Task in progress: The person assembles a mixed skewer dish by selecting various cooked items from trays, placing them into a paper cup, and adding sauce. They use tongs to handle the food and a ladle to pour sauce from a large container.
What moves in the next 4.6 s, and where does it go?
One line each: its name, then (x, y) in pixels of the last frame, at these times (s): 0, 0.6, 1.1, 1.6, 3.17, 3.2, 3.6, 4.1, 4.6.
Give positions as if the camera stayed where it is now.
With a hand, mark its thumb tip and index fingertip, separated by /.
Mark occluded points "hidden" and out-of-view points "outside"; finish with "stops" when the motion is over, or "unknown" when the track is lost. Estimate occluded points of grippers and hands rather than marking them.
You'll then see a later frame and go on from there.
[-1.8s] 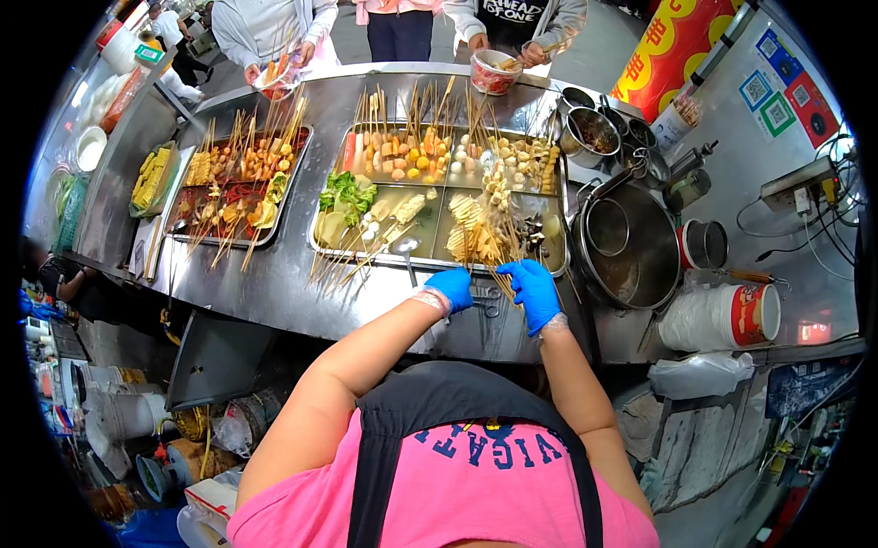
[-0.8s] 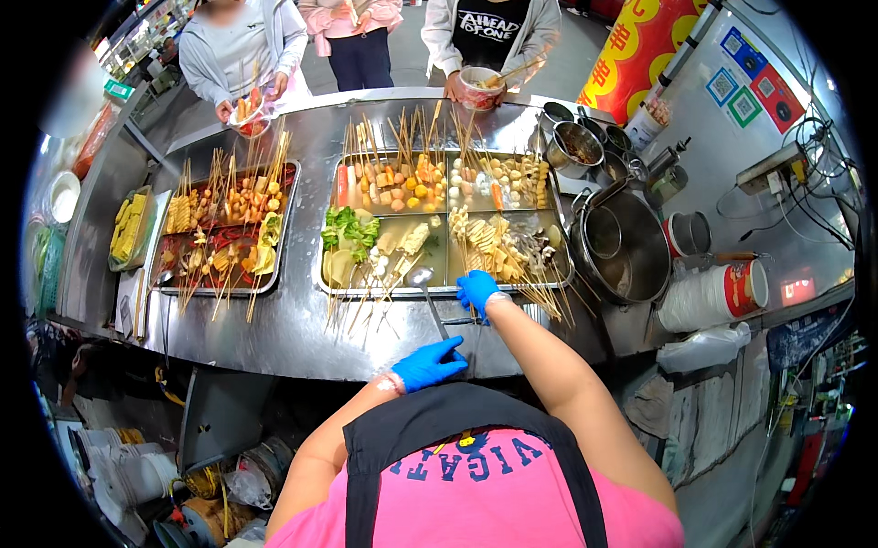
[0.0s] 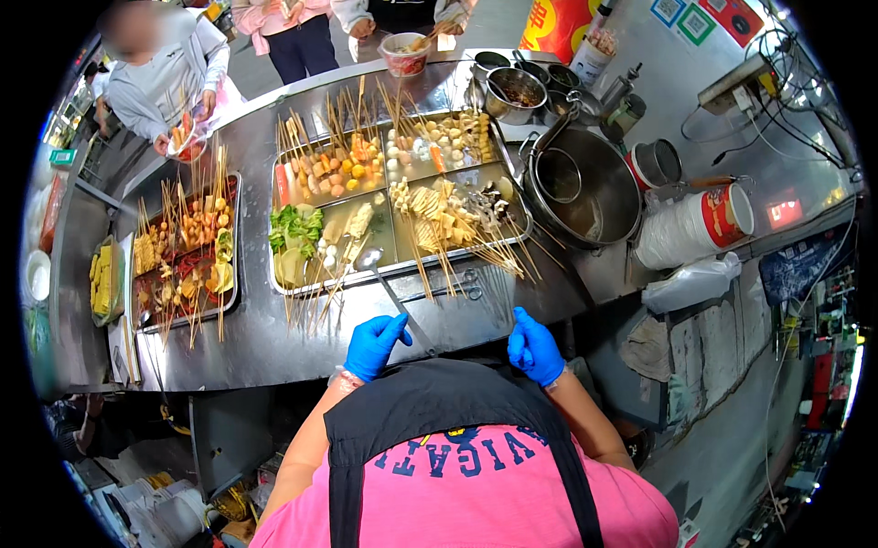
left hand: (404, 321)/(406, 336) (398, 320)/(402, 311) (369, 337)/(375, 329) (370, 338)/(375, 329) (419, 347)/(415, 329) (419, 347)/(414, 329) (426, 343)/(419, 323) (383, 290)/(424, 275) (371, 282)/(411, 297)
right hand: (522, 311)/(520, 348) (418, 274)/(424, 256) (438, 277)/(437, 253) (431, 280)/(432, 259) (508, 321)/(523, 332) (508, 322)/(523, 332) (503, 312)/(515, 328) (387, 309)/(365, 275) (381, 351)/(372, 281)

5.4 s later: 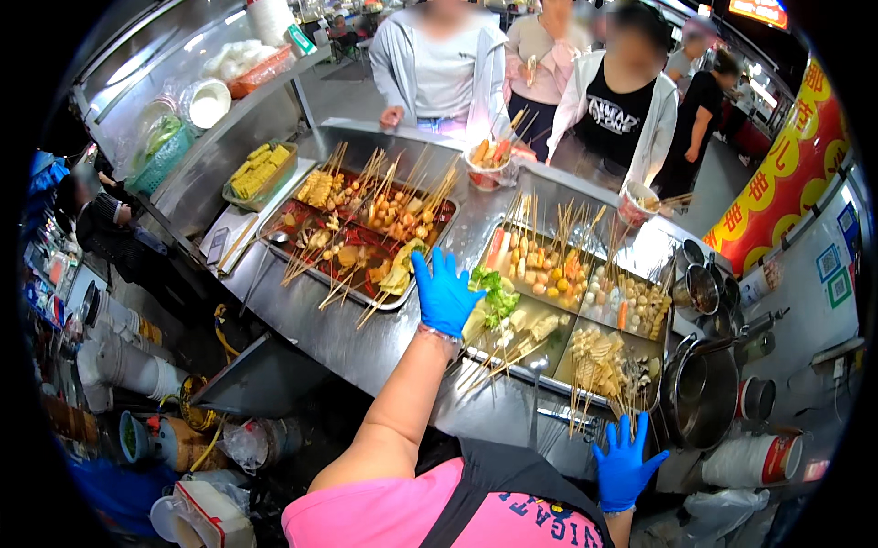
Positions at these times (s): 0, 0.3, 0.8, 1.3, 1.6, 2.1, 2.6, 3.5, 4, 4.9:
dark seaweed skewer: hidden hidden hidden hidden hidden hidden hidden (560, 348) (555, 342) (537, 307)
left hand: (411, 254)/(441, 246) (404, 274)/(409, 266) (501, 387)/(492, 366) (415, 325)/(402, 307) (327, 300)/(313, 284) (362, 323)/(354, 302) (309, 285)/(299, 273) (348, 328)/(336, 307) (390, 355)/(383, 325) (394, 271)/(396, 248)
right hand: (669, 451)/(645, 415) (646, 454)/(628, 423) (555, 441)/(556, 430) (516, 399)/(505, 396) (485, 382)/(482, 393) (501, 384)/(495, 380) (523, 386)/(515, 381) (544, 397)/(538, 399) (550, 417)/(544, 415) (528, 373)/(519, 374)

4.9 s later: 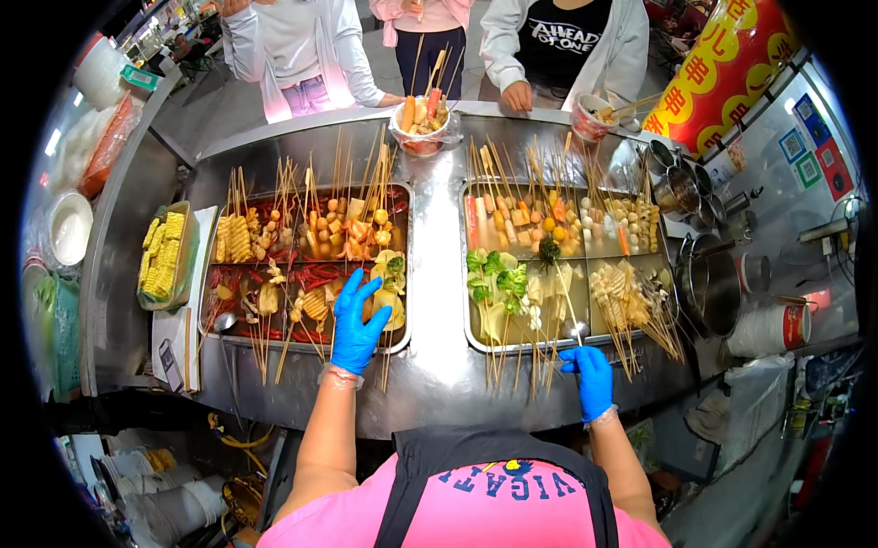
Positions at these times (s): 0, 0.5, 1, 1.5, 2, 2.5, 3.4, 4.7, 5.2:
dark seaweed skewer: (560, 278) (481, 118) (437, 138) (446, 119) (438, 105) (444, 104) hidden hidden hidden
left hand: (389, 310)/(377, 282) (348, 326)/(333, 295) (321, 354)/(305, 329) (318, 354)/(303, 329) (313, 357)/(298, 332) (303, 368)/(286, 344) (469, 379)/(505, 349) (458, 466)/(445, 462) (632, 170)/(585, 177)
right hand: (581, 351)/(571, 354) (526, 193)/(515, 200) (479, 155)/(485, 169) (499, 113)/(499, 120) (464, 55)/(463, 62) (472, 64)/(467, 74) (488, 420)/(493, 347) (636, 384)/(635, 383) (640, 393)/(639, 394)

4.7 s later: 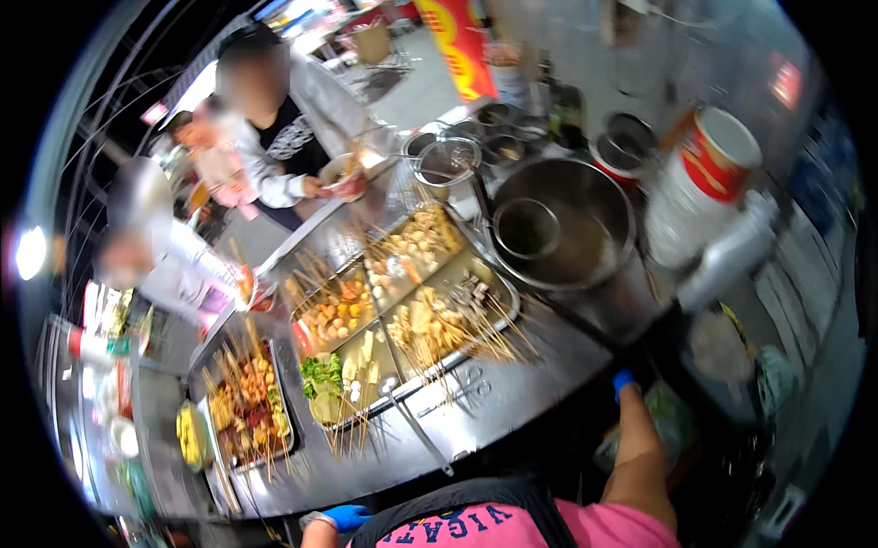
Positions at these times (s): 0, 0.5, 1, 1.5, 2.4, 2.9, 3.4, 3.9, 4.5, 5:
red and white paper cup: (343, 178) (343, 178) (310, 251) (303, 320) (351, 479) (391, 380) (484, 284) (523, 278) (514, 266) (470, 308)
wire mesh strainer basket: (527, 229) (527, 229) (527, 229) (527, 229) (524, 224) (523, 220) (537, 203) (506, 206) (522, 171) (565, 226)
blanched leafy greens: hidden (521, 244) (521, 244) (521, 244) (516, 228) (512, 216) (523, 184) (516, 209) (516, 255) (468, 300)
flat-handled bamboo skewers: hidden hidden (272, 253) (247, 325) (400, 493) (448, 438) (546, 304) (586, 271) (574, 316) (512, 370)
left hand: (371, 520)/(373, 518) (286, 260)/(308, 272) (286, 243)/(312, 232) (274, 317)/(297, 300) (333, 508)/(345, 478) (343, 403)/(377, 375) (446, 289)/(478, 283) (482, 264)/(508, 264) (479, 270)/(503, 260) (427, 324)/(460, 303)
right hand: (610, 362)/(616, 357) (615, 371)/(621, 369) (622, 387)/(624, 387) (623, 385)/(620, 392) (478, 151)/(456, 147) (519, 294)/(510, 303) (602, 312)/(590, 289) (599, 315)/(605, 273) (606, 328)/(598, 289) (608, 271)/(584, 278)

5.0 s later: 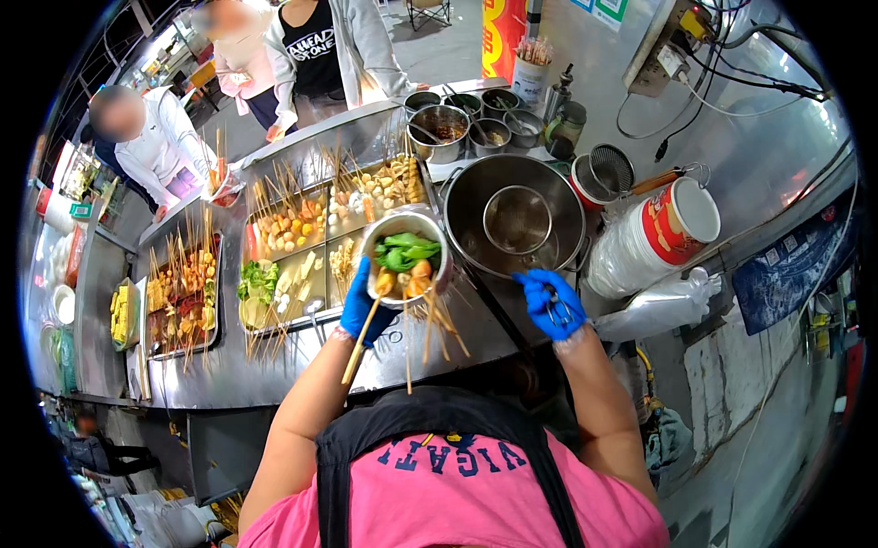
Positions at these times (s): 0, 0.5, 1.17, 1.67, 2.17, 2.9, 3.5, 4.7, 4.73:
red and white paper cup: (406, 259) (279, 322) (271, 410) (236, 375) (243, 367) (226, 374) stops
wire mesh strainer basket: (517, 221) (498, 224) stops
long black chopsticks: (495, 307) (495, 307) (495, 307) (495, 307) (495, 307) (447, 410) (263, 374) (261, 397) (264, 396)
blanched leafy greens: (406, 251) (273, 321) (266, 414) (236, 382) (242, 376) (230, 383) stops
flat-handled bamboo skewers: (423, 326) (305, 328) (252, 360) hidden hidden (206, 320) (194, 332) (141, 334) (137, 336)
left hand: (363, 259)/(399, 251) (256, 344)/(277, 317) (264, 427)/(268, 407) (248, 398)/(253, 395) (233, 390)/(241, 384) (203, 318)/(183, 301) (185, 321)/(170, 311) (132, 320)/(133, 308) (135, 322)/(137, 310)
right hand: (538, 274)/(515, 271) (563, 263)/(531, 261) (466, 314)/(450, 322) (445, 352)/(438, 350) (519, 305)/(496, 292) (457, 435)/(459, 431) (275, 368)/(272, 364) (271, 394)/(270, 386) (273, 393)/(272, 383)

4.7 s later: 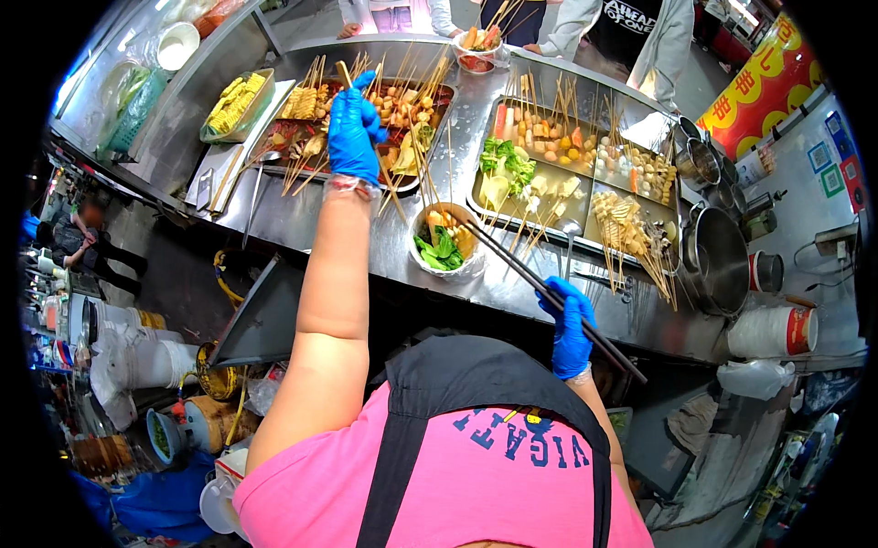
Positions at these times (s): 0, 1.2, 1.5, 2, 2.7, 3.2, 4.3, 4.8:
long black chopsticks: (549, 296) (525, 290) (548, 280) (550, 314) (533, 282) (509, 295) (529, 273) (522, 274)
flat-handled bamboo skewers: (362, 116) (429, 123) (330, 111) (344, 154) (412, 177) (407, 205) (433, 173) (437, 163)
left hand: (376, 96)/(385, 87) (442, 133)/(441, 135) (340, 105)/(354, 108) (355, 154)/(366, 163) (421, 188)/(412, 189) (415, 213)/(407, 214) (432, 194)/(421, 192) (436, 185)/(435, 189)
right hand: (571, 298)/(555, 285) (541, 294)/(524, 284) (589, 290)/(565, 278) (555, 318)/(538, 305) (562, 292)/(547, 280) (532, 315)/(522, 303) (562, 279)/(541, 269) (538, 279)/(523, 270)

